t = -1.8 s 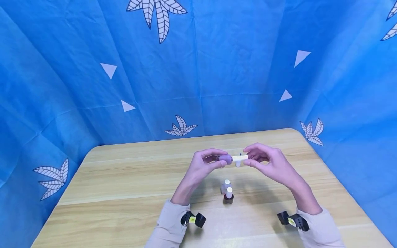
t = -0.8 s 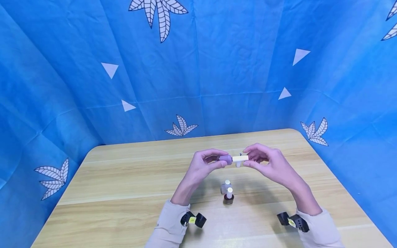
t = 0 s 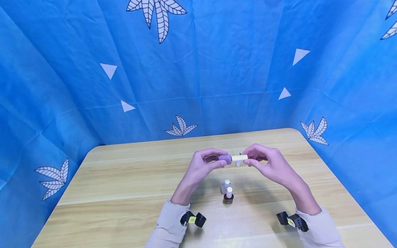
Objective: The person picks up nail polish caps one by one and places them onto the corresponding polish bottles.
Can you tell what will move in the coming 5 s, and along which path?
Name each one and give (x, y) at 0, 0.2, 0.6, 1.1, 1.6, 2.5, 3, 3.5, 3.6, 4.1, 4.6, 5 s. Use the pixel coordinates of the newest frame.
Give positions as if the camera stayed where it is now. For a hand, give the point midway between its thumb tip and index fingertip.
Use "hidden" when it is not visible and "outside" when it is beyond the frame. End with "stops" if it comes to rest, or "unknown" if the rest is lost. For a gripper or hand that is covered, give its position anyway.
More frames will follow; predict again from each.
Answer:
purple nail polish bottle: (225, 159) (225, 159) (226, 159) (225, 160) (226, 160) (225, 159) (224, 160) (227, 162) (227, 162) (227, 166) (226, 169) (225, 172)
white nail polish cap: (239, 158) (239, 158) (239, 158) (239, 159) (240, 159) (236, 154) (234, 153) (234, 154) (234, 155) (230, 159) (228, 163) (227, 165)
left hand: (224, 159) (225, 159) (225, 159) (225, 159) (226, 160) (223, 158) (222, 159) (223, 160) (224, 161) (223, 165) (222, 170) (221, 173)
right hand: (242, 160) (242, 161) (241, 160) (241, 160) (242, 161) (238, 153) (238, 151) (236, 153) (235, 154) (231, 158) (227, 162) (226, 165)

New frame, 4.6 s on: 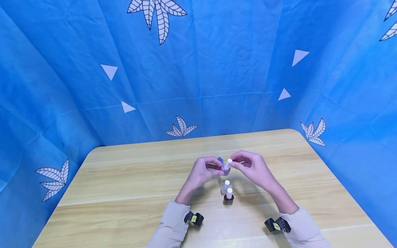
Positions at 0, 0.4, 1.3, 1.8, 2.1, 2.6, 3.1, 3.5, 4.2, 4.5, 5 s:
purple nail polish bottle: (226, 170) (225, 173) (225, 179) stops
white nail polish cap: (228, 163) (227, 166) (226, 173) stops
left hand: (222, 171) (221, 174) (221, 180) (221, 181) (219, 179) (213, 170) (211, 162) (211, 160) (215, 162) stops
right hand: (228, 162) (226, 166) (224, 172) (225, 173) (227, 169) (236, 156) (249, 146) (248, 148) (240, 159) (238, 160) (237, 163)

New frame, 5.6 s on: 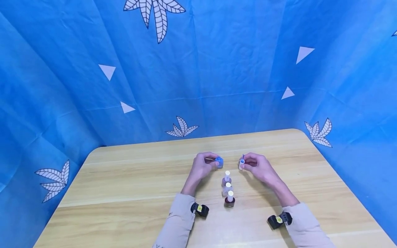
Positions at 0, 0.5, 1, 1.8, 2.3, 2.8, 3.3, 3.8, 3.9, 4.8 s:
white nail polish cap with blue brush: (242, 164) (244, 161) (246, 159) (248, 155) (246, 156) stops
left hand: (216, 162) (214, 159) (213, 155) (214, 153) (215, 155) (216, 156) (217, 157) (218, 157) stops
right hand: (239, 164) (240, 160) (243, 158) stops

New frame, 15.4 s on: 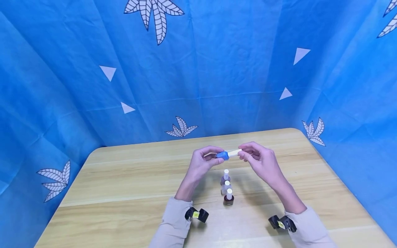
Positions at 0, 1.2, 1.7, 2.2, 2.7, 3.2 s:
blue nail polish bottle: (223, 156) (225, 162) (225, 164) (224, 167) (223, 170) (223, 172)
white nail polish cap with blue brush: (235, 152) (230, 155) (227, 158) (225, 162) (224, 165) (225, 166)
left hand: (221, 156) (221, 163) (221, 166) (221, 170) (221, 172) (221, 174)
right hand: (237, 151) (230, 154) (227, 157) (224, 161) (223, 164) (224, 166)

